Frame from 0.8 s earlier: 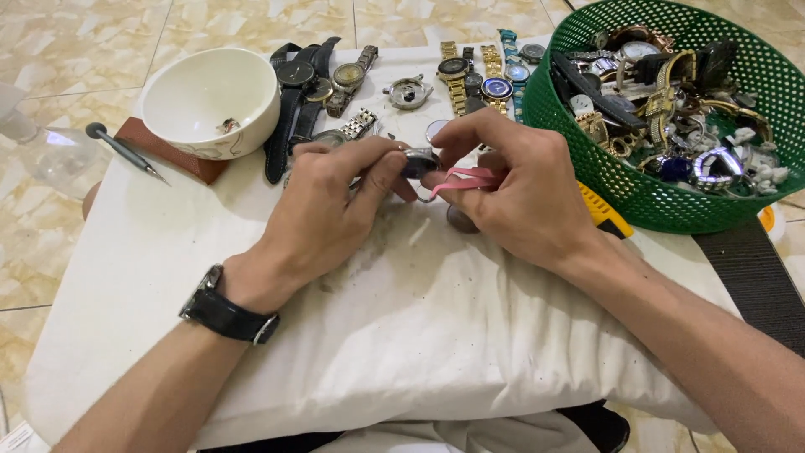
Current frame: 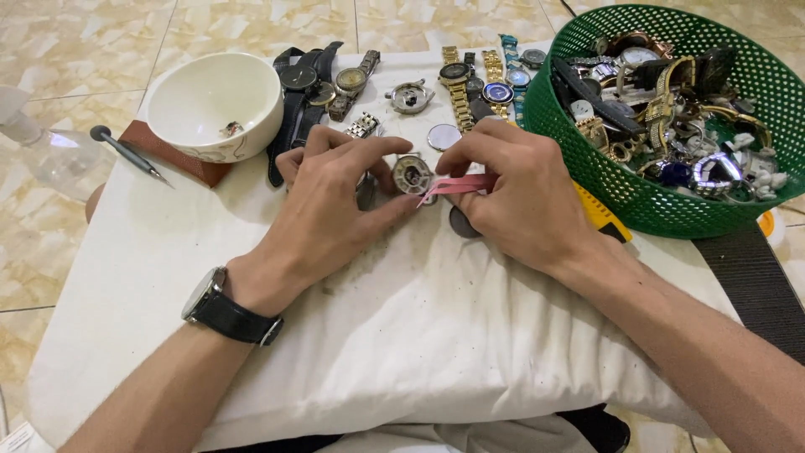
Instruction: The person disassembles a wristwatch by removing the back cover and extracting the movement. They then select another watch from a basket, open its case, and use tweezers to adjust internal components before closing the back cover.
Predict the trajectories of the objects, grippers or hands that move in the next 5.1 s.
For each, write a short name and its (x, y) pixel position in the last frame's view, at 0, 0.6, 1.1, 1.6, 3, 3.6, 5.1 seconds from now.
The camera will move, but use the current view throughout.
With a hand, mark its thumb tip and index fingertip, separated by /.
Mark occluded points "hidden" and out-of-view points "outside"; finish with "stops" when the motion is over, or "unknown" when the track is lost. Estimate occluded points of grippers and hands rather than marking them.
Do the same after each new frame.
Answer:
pink tweezers: (458, 185) (434, 161) (431, 162) (430, 165) (435, 170) (435, 177) (438, 177)
left hand: (416, 204)/(412, 149) (419, 213)/(398, 162) (419, 210)/(400, 170) (421, 211)/(402, 171) stops
right hand: (459, 185)/(444, 172) (444, 158)/(440, 158) (437, 157)/(439, 159) (437, 160)/(438, 162) (442, 171)/(441, 166) (444, 174)/(448, 171) (445, 182)/(445, 176)

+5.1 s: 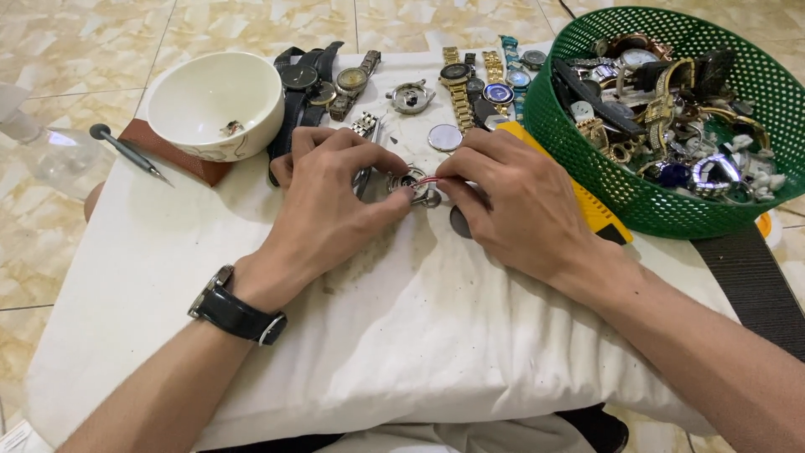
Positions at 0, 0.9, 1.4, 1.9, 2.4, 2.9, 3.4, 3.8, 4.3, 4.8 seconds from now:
round watch movement: (409, 184) (409, 184) (408, 185) (408, 183) (409, 183) (409, 184) (407, 183) (405, 183) (416, 165) (417, 179)
pink tweezers: (438, 179) (437, 179) (437, 180) (437, 178) (437, 178) (437, 180) (448, 158) (453, 177) (466, 159) (454, 176)
left hand: (408, 198)/(403, 177) (408, 198)/(401, 181) (407, 199)/(402, 180) (408, 199)/(403, 182) (409, 199)/(402, 182) (409, 200)/(402, 183) (411, 196)/(399, 171) (411, 210)/(401, 153) (419, 200)/(402, 128) (418, 211)/(415, 149)
right hand: (445, 183)/(444, 177) (443, 183)/(445, 179) (444, 183)/(443, 179) (445, 183)/(442, 177) (445, 180)/(442, 177) (444, 184)/(444, 180) (451, 164)/(449, 154) (448, 185)/(441, 169) (447, 167)/(439, 158) (457, 190)/(444, 175)

